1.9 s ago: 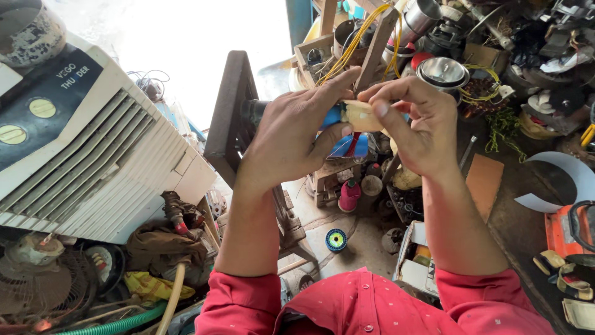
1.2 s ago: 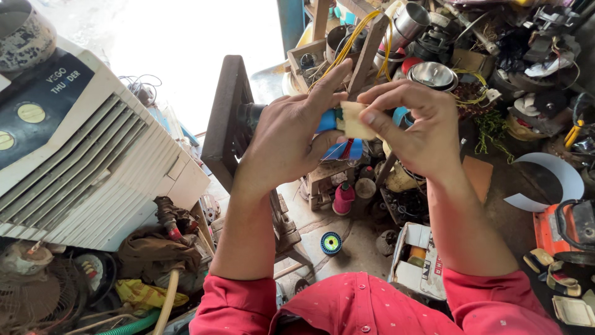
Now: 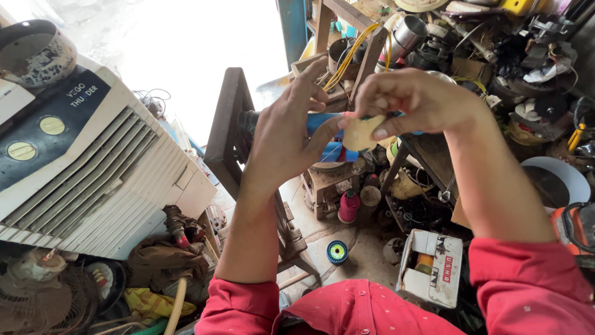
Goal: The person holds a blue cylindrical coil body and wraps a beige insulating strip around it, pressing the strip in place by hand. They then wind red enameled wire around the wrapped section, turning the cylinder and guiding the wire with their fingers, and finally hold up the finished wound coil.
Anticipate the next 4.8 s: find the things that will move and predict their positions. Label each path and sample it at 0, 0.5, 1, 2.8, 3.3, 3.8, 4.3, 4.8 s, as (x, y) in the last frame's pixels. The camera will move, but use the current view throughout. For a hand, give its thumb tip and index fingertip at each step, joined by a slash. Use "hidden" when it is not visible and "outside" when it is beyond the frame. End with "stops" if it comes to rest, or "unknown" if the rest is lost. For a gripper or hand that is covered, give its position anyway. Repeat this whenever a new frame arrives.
broad beige curved insulating piece: (362, 132) (352, 123) (348, 120) hidden hidden (318, 120) (340, 122) (327, 121)
small tan curved insulating piece: hidden hidden hidden (571, 277) (479, 239) (380, 197) (332, 170) (327, 168)
left hand: (346, 120)/(322, 60) (340, 132)/(344, 107) (336, 137)/(340, 96) unknown
right hand: (366, 143)/(351, 117) (352, 139)/(375, 121) (341, 141)/(358, 110) (581, 273)/outside (510, 240)/(512, 232) (387, 203)/(382, 190) (333, 178)/(330, 143) (316, 176)/(322, 142)

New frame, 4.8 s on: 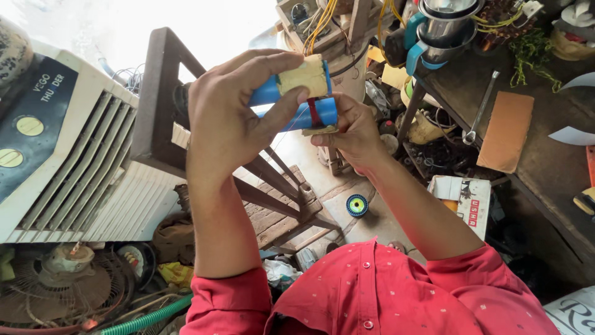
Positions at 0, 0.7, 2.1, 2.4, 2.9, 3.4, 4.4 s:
broad beige curved insulating piece: (304, 77) (297, 76) (315, 77) (300, 78) (288, 79) (293, 79) (291, 92)
small tan curved insulating piece: (320, 131) (314, 129) (304, 136) (304, 136) (306, 131) (306, 128) (305, 151)
red enameled wire: (314, 113) (314, 113) (325, 108) (329, 102) (305, 121) (308, 120) (343, 124)
left hand: (305, 90)/(296, 57) (299, 91)/(291, 57) (314, 87)/(298, 61) (296, 91)/(285, 61) (296, 89)/(287, 57) (300, 91)/(292, 60) (284, 107)/(278, 57)
right hand: (312, 140)/(315, 100) (312, 132)/(317, 73) (330, 56)/(334, 63) (339, 80)/(327, 82) (322, 141)/(327, 134) (326, 139)/(322, 127) (330, 199)/(337, 205)

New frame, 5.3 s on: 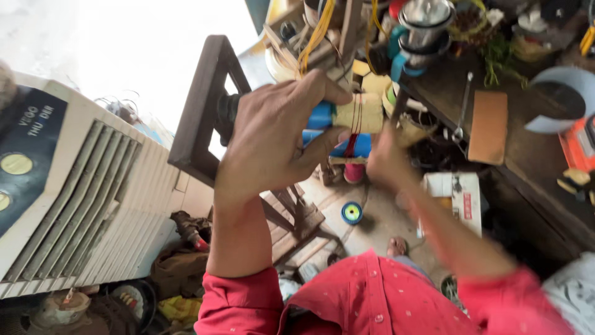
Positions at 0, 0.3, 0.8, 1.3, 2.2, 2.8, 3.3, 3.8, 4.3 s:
broad beige curved insulating piece: (359, 113) (351, 110) (362, 112) (359, 105) (352, 103) (346, 114) (353, 111) (362, 117) (355, 129)
red enameled wire: (353, 137) (344, 135) (364, 137) (370, 123) (348, 129) (344, 134) (352, 129) (359, 133) (353, 142)
left hand: (345, 130)/(334, 100) (339, 126)/(330, 97) (347, 132)/(343, 97) (346, 131)/(343, 92) (342, 126)/(333, 89) (337, 134)/(329, 98) (347, 139)/(334, 96) (350, 151)/(344, 97) (345, 156)/(338, 107)
right hand: (373, 117)/(359, 117) (371, 95)/(372, 104) (356, 121)/(364, 113) (360, 171)/(354, 175) (368, 140)/(370, 145) (341, 149)/(346, 153) (343, 180)/(345, 183) (373, 157)/(369, 160) (383, 120)/(382, 122)

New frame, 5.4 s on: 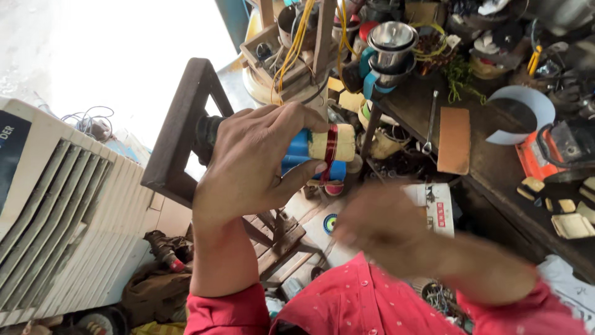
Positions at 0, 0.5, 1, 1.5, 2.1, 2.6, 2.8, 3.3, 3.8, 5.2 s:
broad beige curved insulating piece: (332, 142) (339, 144) (336, 150) (333, 151) (344, 151) (346, 161) (343, 156) (345, 160) (337, 167) (334, 163)
red enameled wire: (329, 154) (334, 156) (335, 157) (342, 155) (346, 159) (350, 163) (346, 160) (346, 165) (342, 171) (341, 167)
left hand: (323, 165)/(313, 128) (330, 162)/(319, 128) (325, 171)/(321, 129) (319, 175)/(314, 134) (325, 175)/(328, 132) (325, 179)/(328, 141) (325, 177)/(326, 138) (326, 184)/(328, 144) (318, 187)/(322, 151) (314, 186)/(313, 147)
right hand: (338, 198)/(344, 205) (352, 143)/(351, 148) (350, 142)/(348, 149) (334, 177)/(331, 183) (362, 181)/(362, 184) (371, 135)/(368, 143) (335, 205)/(339, 197) (345, 210)/(352, 215) (355, 172)/(356, 171) (342, 160)/(341, 149)

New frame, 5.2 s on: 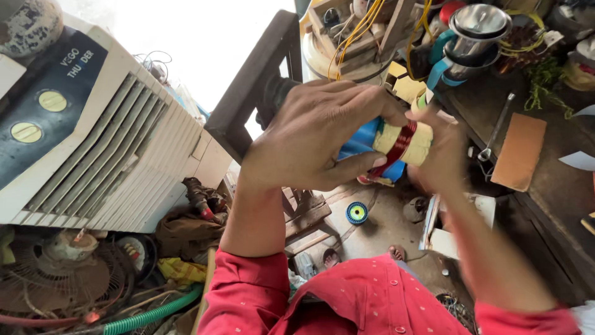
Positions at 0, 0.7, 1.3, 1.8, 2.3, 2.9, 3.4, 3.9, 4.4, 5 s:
broad beige curved insulating piece: (403, 140) (407, 135) (399, 126) (403, 124) (401, 120) (381, 115) (385, 120) (381, 109) (383, 105) (403, 112)
red enameled wire: (395, 151) (402, 150) (401, 144) (397, 144) (389, 139) (376, 126) (370, 136) (362, 127) (372, 129) (398, 132)
left hand: (374, 160)/(385, 118) (384, 160)/(388, 117) (373, 152)/(391, 103) (380, 155)/(394, 102) (386, 149)/(387, 103) (380, 132)/(397, 91) (376, 150)/(397, 97) (371, 135)/(394, 87) (376, 129)/(396, 84) (377, 140)/(411, 59)
right hand: (399, 144)/(400, 132) (423, 190)/(425, 193) (395, 144)/(406, 126) (388, 148)/(389, 147) (371, 186)/(370, 180) (398, 199)/(406, 181) outside/(300, 334) (366, 266)/(367, 261) (378, 131)/(371, 119) (386, 131)/(384, 129)

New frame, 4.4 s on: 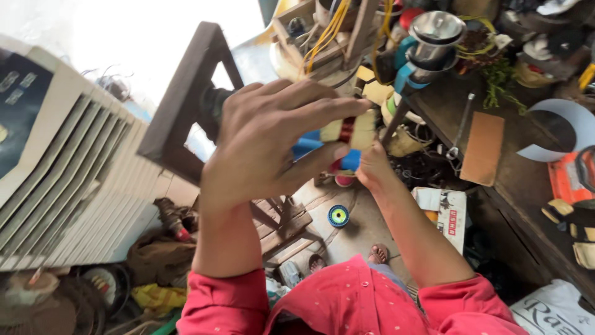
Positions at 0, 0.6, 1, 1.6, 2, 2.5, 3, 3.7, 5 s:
broad beige curved insulating piece: (349, 128) (368, 136) stops
red enameled wire: (344, 139) (368, 143) (374, 143) (365, 136) (359, 139) (368, 144) (369, 151) (367, 153) (377, 165)
left hand: (344, 149)/(360, 105) (347, 160)/(372, 82) (342, 164)/(368, 87) (345, 162)/(367, 83) (357, 157)/(369, 77) (356, 165)/(365, 86) (360, 169)/(378, 92) (365, 169)/(379, 93) (359, 194)/(382, 111)
right hand: (350, 140)/(343, 128) (357, 143)/(355, 140) (386, 124)/(386, 118) (344, 180)/(343, 178) (348, 176)/(358, 156) (350, 197)/(355, 201) (374, 206)/(372, 205) (360, 169)/(360, 163) (354, 193)/(357, 189)

